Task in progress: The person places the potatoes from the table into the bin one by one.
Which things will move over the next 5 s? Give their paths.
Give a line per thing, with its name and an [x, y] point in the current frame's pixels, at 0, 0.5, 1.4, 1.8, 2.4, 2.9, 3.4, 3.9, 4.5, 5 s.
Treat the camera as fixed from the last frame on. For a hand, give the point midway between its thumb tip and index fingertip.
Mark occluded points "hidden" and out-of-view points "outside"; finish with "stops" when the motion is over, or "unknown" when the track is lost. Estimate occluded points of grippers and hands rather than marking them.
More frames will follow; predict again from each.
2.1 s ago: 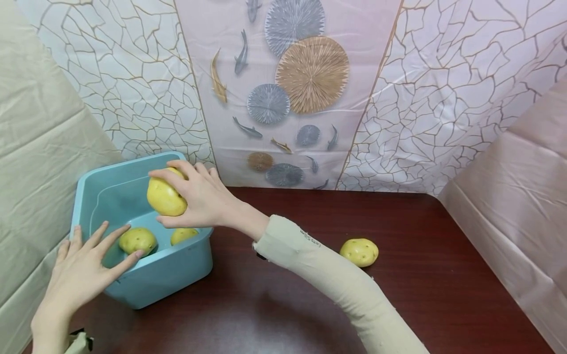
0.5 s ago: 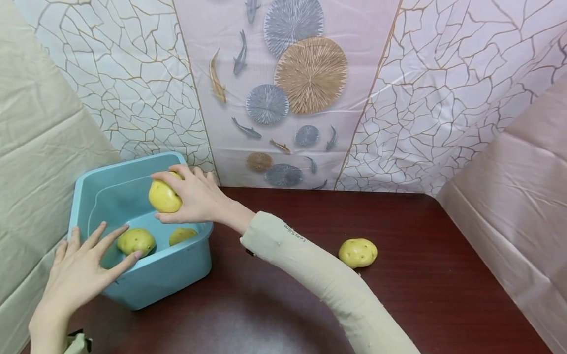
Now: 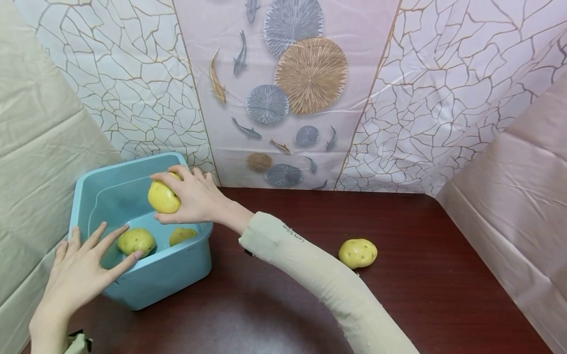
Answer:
yellow potato: [165, 195] [171, 208] [170, 236] stops
right hand: [161, 197] [159, 195] [180, 199] [189, 204] [209, 209] [228, 216] [242, 224] unknown

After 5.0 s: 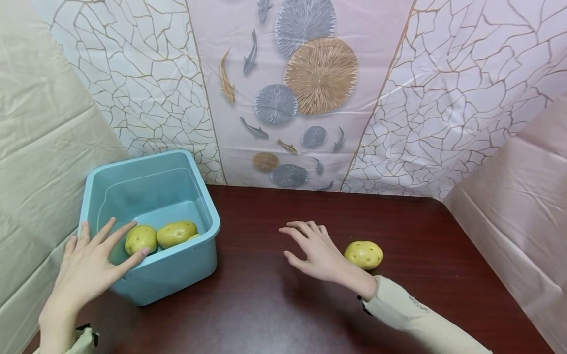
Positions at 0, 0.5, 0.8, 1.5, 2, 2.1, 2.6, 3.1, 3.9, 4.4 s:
right hand: [288, 239] [304, 242] [313, 242] [330, 243] [342, 245] [343, 246] [348, 249] [350, 253] stops

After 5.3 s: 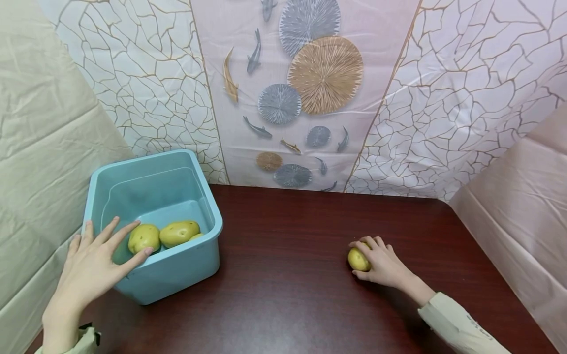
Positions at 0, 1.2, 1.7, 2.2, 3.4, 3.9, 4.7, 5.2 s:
yellow potato: [361, 257] [349, 254] [342, 254] [334, 253] [315, 254] [305, 252] [295, 250] [292, 250]
right hand: [356, 258] [343, 256] [336, 255] [329, 255] [310, 255] [300, 254] [290, 253] [286, 252]

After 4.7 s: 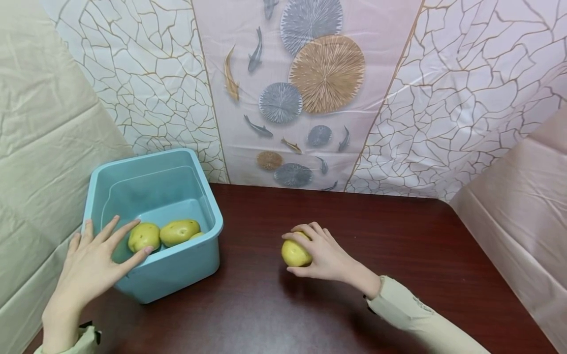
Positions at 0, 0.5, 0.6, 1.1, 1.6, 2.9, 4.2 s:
yellow potato: [298, 251] [293, 250] [292, 251] [287, 249] [279, 247] [246, 232] [216, 203]
right hand: [291, 252] [287, 252] [286, 252] [281, 252] [272, 251] [240, 237] [208, 208]

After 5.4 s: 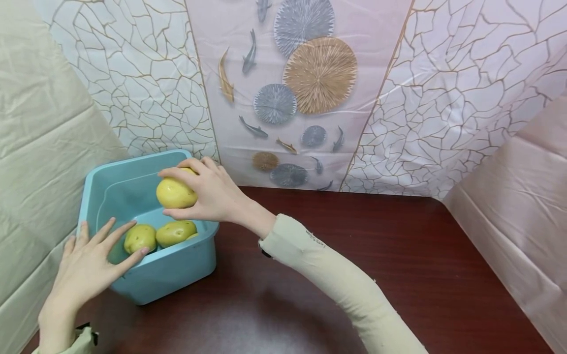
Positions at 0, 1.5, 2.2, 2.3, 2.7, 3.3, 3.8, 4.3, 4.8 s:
yellow potato: [177, 190] [161, 185] [163, 202] [163, 202] [164, 202] [162, 203] [151, 246] stops
right hand: [171, 195] [156, 191] [159, 207] [159, 207] [160, 208] [158, 209] [160, 205] [173, 207] [180, 210]

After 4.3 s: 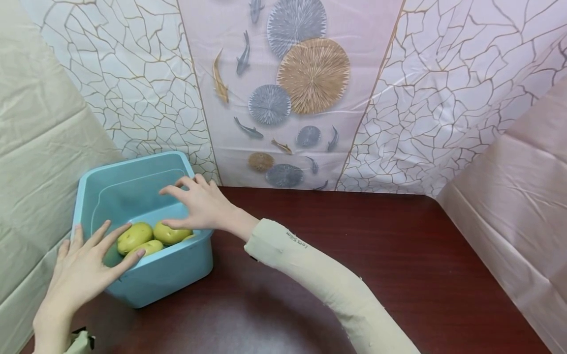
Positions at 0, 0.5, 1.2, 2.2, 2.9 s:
right hand: [168, 209] [176, 212] [204, 216] [245, 241] unknown

